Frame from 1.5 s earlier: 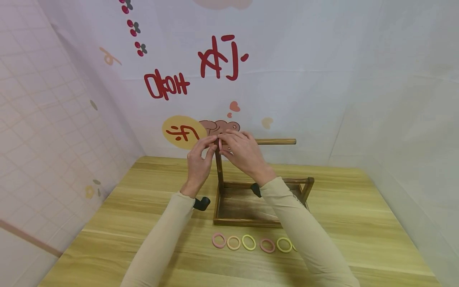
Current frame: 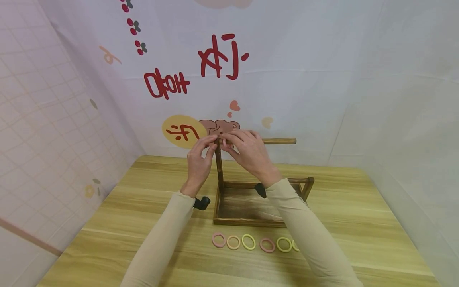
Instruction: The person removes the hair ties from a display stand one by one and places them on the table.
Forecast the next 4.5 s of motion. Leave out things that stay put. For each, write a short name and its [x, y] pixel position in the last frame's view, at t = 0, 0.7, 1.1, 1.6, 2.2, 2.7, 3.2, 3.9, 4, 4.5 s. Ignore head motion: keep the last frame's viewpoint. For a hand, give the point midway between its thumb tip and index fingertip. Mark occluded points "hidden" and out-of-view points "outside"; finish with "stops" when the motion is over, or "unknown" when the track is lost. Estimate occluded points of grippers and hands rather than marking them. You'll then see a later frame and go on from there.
light pink hair tie: [224, 143] [229, 143] [230, 143] [234, 143] [237, 144] [241, 144] [244, 143] [248, 144] stops
right hand: [223, 143] [228, 143] [231, 143] [234, 142] [238, 142] [241, 142] [244, 143] [248, 142] stops

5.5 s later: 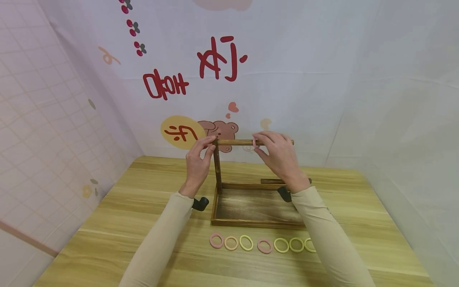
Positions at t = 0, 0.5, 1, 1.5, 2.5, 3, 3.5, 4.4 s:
light pink hair tie: [254, 144] [256, 144] [259, 144] [262, 144] [267, 144] [269, 144] [271, 144] [273, 144]
right hand: [255, 143] [257, 143] [260, 142] [263, 143] [268, 143] [270, 143] [272, 143] [274, 143]

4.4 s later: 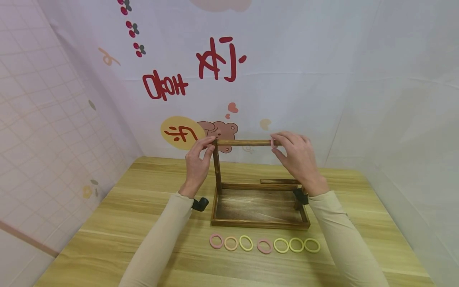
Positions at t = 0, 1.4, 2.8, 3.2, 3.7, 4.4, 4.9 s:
light pink hair tie: [273, 144] [279, 144] [285, 144] [288, 144] [295, 146] [305, 159] [312, 173]
right hand: [274, 143] [280, 143] [286, 144] [290, 144] [297, 146] [307, 160] [313, 173]

